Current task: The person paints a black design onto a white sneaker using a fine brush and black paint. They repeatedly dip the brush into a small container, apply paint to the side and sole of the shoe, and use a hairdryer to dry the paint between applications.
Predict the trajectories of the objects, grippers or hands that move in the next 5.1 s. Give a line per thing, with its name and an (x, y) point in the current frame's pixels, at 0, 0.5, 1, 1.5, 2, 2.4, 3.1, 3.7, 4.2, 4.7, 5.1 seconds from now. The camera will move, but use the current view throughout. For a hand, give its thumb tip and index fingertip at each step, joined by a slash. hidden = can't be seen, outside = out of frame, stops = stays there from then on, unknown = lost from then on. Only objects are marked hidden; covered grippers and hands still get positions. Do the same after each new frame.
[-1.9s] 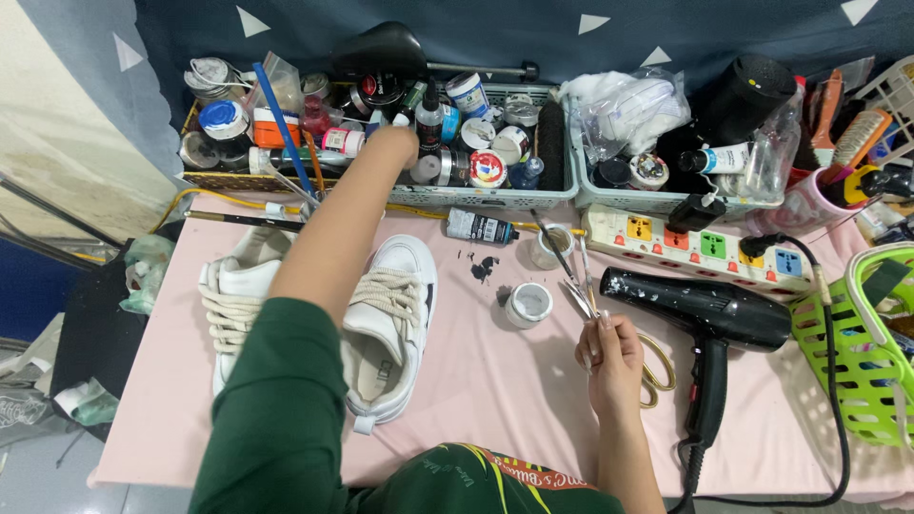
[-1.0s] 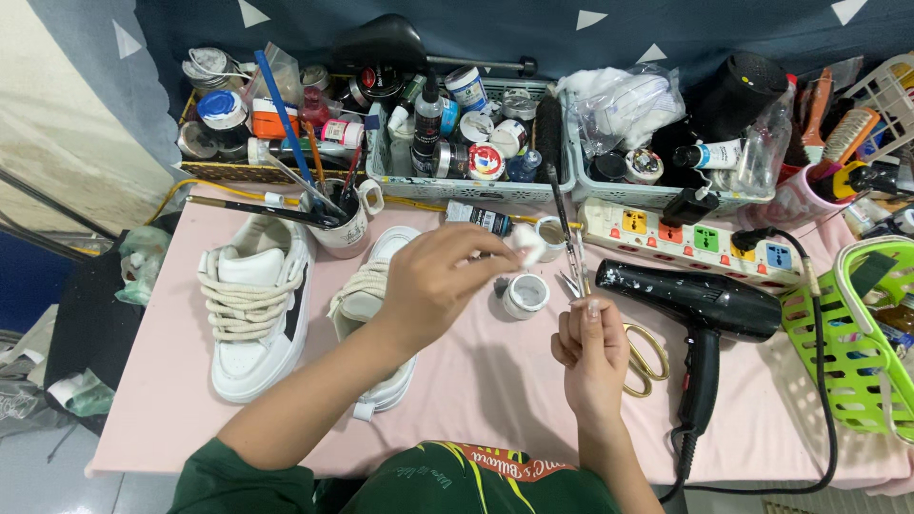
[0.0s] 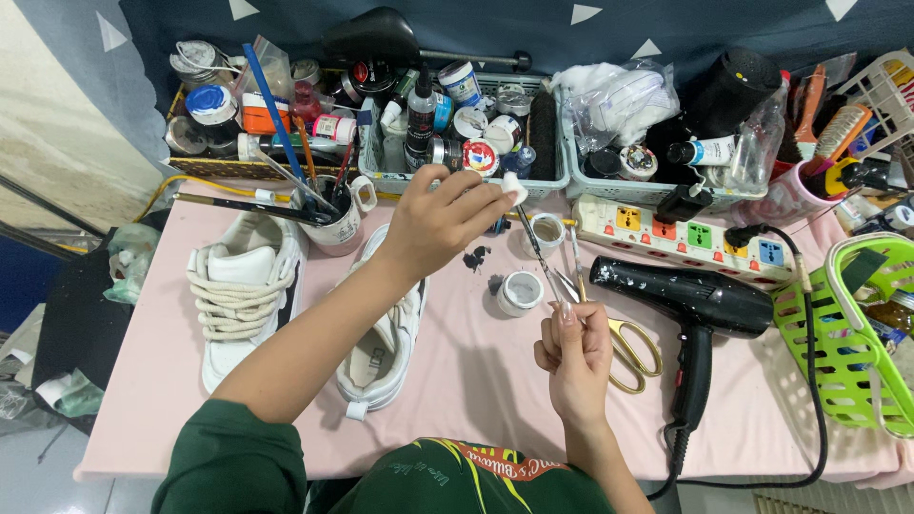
fine paintbrush with clear handle: (547, 274) (550, 269) (543, 272) (539, 262) (539, 260) (540, 271) (532, 273) (527, 267) (531, 260) (534, 261) (528, 268)
small white cotton wad: (513, 187) (545, 251) (502, 184) (516, 206) (537, 255) (540, 267) (517, 233) (532, 269) (538, 271) (529, 253) (497, 205)
left hand: (491, 212)/(512, 191) (516, 282)/(544, 262) (481, 211)/(502, 193) (495, 243)/(518, 229) (508, 276)/(526, 267) (511, 283)/(533, 269) (499, 271)/(511, 266) (506, 284)/(527, 270) (512, 291)/(524, 280) (500, 268)/(520, 258) (478, 236)/(499, 216)
right hand: (569, 315)/(560, 318) (563, 313)/(570, 315) (565, 321)/(569, 319) (567, 317)/(565, 323) (571, 315)/(550, 320) (559, 319)/(558, 325) (548, 312)/(556, 307) (576, 302)/(546, 318) (566, 301)/(543, 321) (564, 306)/(544, 327) (554, 321)/(546, 320)

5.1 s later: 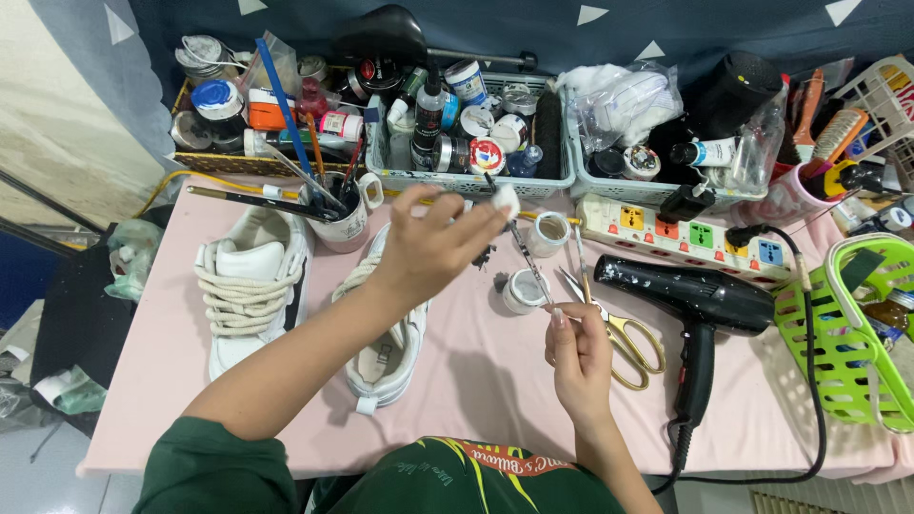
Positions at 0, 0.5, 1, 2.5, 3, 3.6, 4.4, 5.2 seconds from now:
fine paintbrush with clear handle: (533, 266) (536, 263) (534, 264) (588, 276) (616, 288) (573, 276) (548, 295) (636, 301)
small white cotton wad: (506, 201) (494, 183) (521, 234) (476, 186) (463, 225) (451, 264) stops
left hand: (485, 233)/(507, 213) (474, 219)/(497, 202) (492, 255)/(515, 242) (463, 181)/(472, 178) (478, 242)/(481, 247) (541, 321)/(550, 285) (542, 308)/(549, 294) (334, 275)/(351, 264)
right hand: (558, 318)/(550, 317) (568, 319)/(559, 316) (576, 312)/(549, 330) (612, 324)/(590, 342) (637, 337)/(613, 353) (594, 331)/(591, 328) (570, 329)/(577, 323) (663, 317)/(650, 312)

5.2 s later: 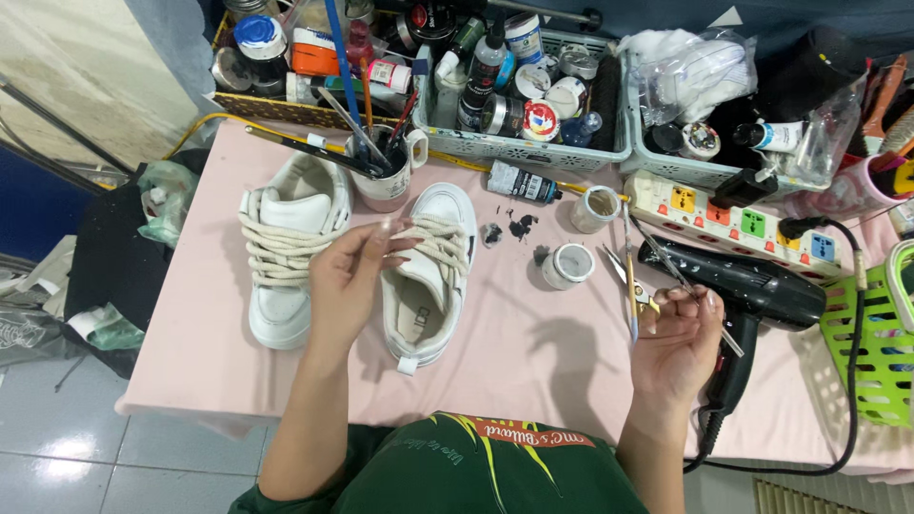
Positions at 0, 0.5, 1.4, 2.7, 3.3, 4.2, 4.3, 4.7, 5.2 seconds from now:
fine paintbrush with clear handle: (685, 284) (676, 288) (714, 294) (665, 283) (635, 300) (657, 264) (658, 264) (687, 272) (683, 280)
black paint tube: (521, 184) (542, 194) (563, 200) (526, 206) (523, 198) (524, 184) (526, 181) (535, 196) (523, 213)
left hand: (380, 232)/(397, 222) (525, 209)/(531, 195) (534, 173)/(553, 194) (498, 185)/(520, 194) (496, 178)/(514, 187) (518, 178)/(505, 159) (523, 179)/(507, 158) (556, 187)/(517, 151) (558, 175)/(517, 161)
right hand: (713, 303)/(700, 297) (693, 294)/(680, 295) (736, 311)/(715, 313) (647, 266)/(658, 279) (598, 265)/(615, 268) (663, 257)/(666, 272) (672, 255)/(670, 274) (710, 274)/(704, 289) (705, 281)/(697, 293)

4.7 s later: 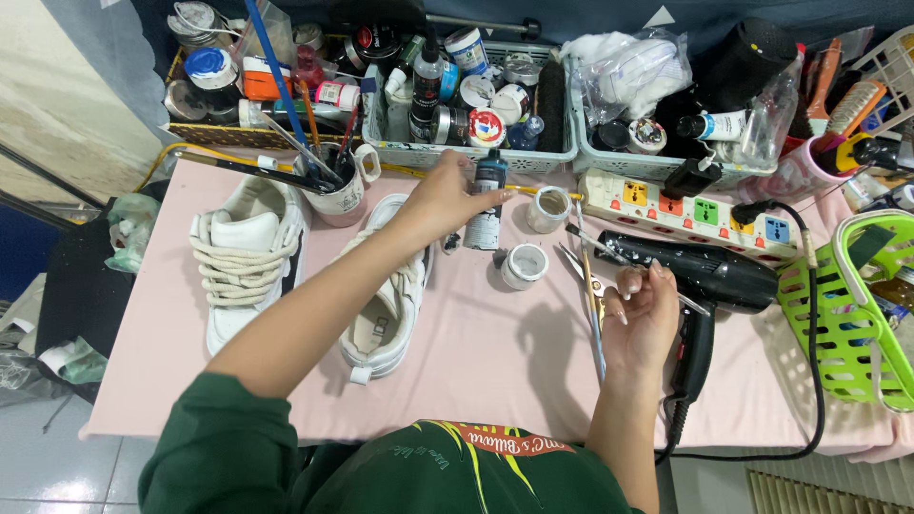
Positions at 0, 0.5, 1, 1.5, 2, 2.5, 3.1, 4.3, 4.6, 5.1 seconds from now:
fine paintbrush with clear handle: (637, 268) (638, 276) (627, 270) (646, 273) (805, 235) (720, 244) (694, 272) (638, 268) stops
black paint tube: (486, 204) (477, 222) (477, 222) (477, 222) hidden hidden hidden hidden hidden hidden
white sneaker with black wavy stripe: (386, 291) (386, 291) (383, 285) (380, 253) (461, 119) (449, 97) (472, 114) (452, 105) stops
left hand: (505, 194)/(467, 162) (504, 183)/(465, 172) (403, 292)/(369, 285) (364, 279)/(357, 237) (423, 148)/(438, 121) (430, 173)/(413, 121) (432, 186)/(422, 139) (439, 203)/(431, 153) (440, 203)/(432, 151) (437, 203)/(425, 147)
right hand: (659, 268)/(655, 283) (658, 275)/(652, 288) (645, 276)/(641, 278) (663, 283)/(662, 284) (828, 262)/(809, 263) (719, 229)/(740, 238) (679, 250)/(719, 268) (625, 242)/(673, 257) (629, 243)/(670, 261) (634, 245)/(677, 260)

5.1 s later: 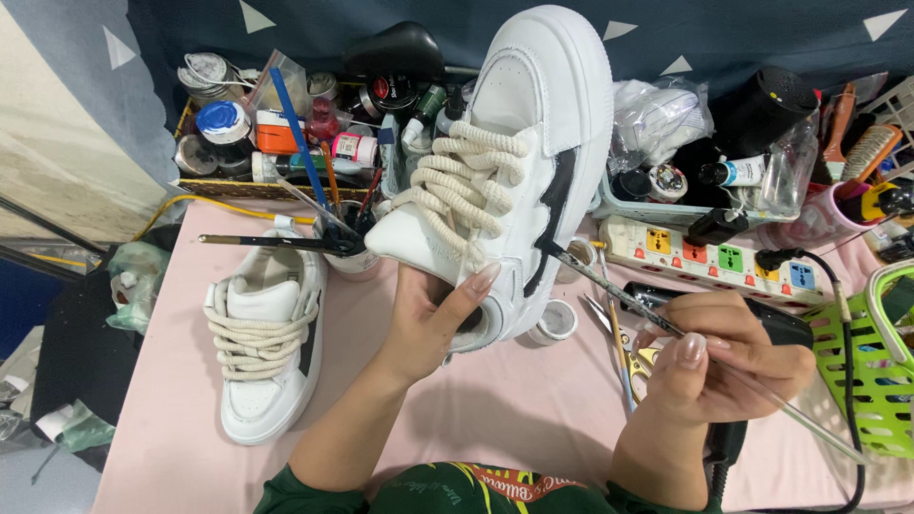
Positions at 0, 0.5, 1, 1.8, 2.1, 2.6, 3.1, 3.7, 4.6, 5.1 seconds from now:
fine paintbrush with clear handle: (700, 351) (700, 352) (710, 361) (700, 368) (687, 381) (688, 375) (687, 376) (738, 374) (710, 361) (710, 367)
white sneaker with black wavy stripe: (501, 186) (500, 184) (492, 183) (488, 181) (490, 180) (488, 179) (487, 179) (512, 198) (521, 200) (523, 200)
left hand: (484, 279)/(467, 218) (484, 279)/(467, 216) (476, 271)/(458, 212) (471, 268)/(453, 207) (467, 264)/(452, 209) (467, 261)/(451, 207) (463, 261)/(450, 208) (459, 257)/(457, 211) (471, 273)/(461, 218) (474, 271)/(464, 218)
right hand: (695, 331)/(737, 344) (689, 328)/(732, 343) (701, 334)/(740, 352) (690, 340)/(729, 353) (666, 346)/(707, 363) (672, 342)/(706, 355) (664, 346)/(703, 359) (738, 350)/(775, 363) (696, 335)/(739, 342) (694, 342)/(738, 351)

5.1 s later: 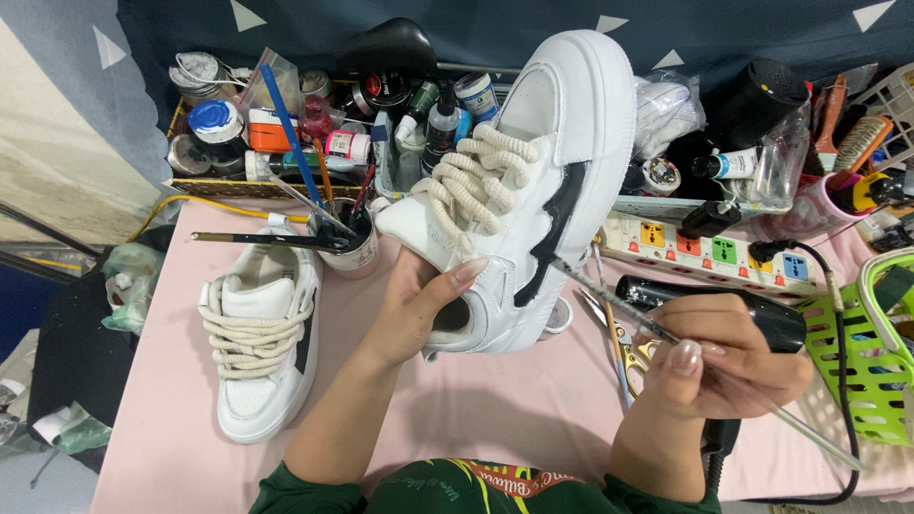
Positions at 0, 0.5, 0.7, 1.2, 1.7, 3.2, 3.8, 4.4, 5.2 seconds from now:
fine paintbrush with clear handle: (703, 363) (709, 343) (722, 346) (750, 343) (725, 329) (637, 342) (639, 346) (640, 353) (625, 351)
white sneaker with black wavy stripe: (517, 198) (519, 201) (518, 202) (496, 215) (464, 261) (461, 273) stops
left hand: (468, 269)/(458, 217) (472, 273)/(461, 217) (471, 272)/(463, 218) (456, 287)/(446, 231) (435, 324)/(431, 280) (447, 339)/(434, 292) (446, 339)/(431, 290) (449, 340)/(433, 291) (454, 342)/(439, 296)
right hand: (686, 338)/(730, 347) (697, 319)/(741, 329) (713, 322)/(754, 332) (754, 323)/(789, 332) (731, 309)/(746, 328) (621, 314)/(648, 324) (622, 317)/(649, 327) (632, 324)/(663, 334) (602, 318)/(636, 328)

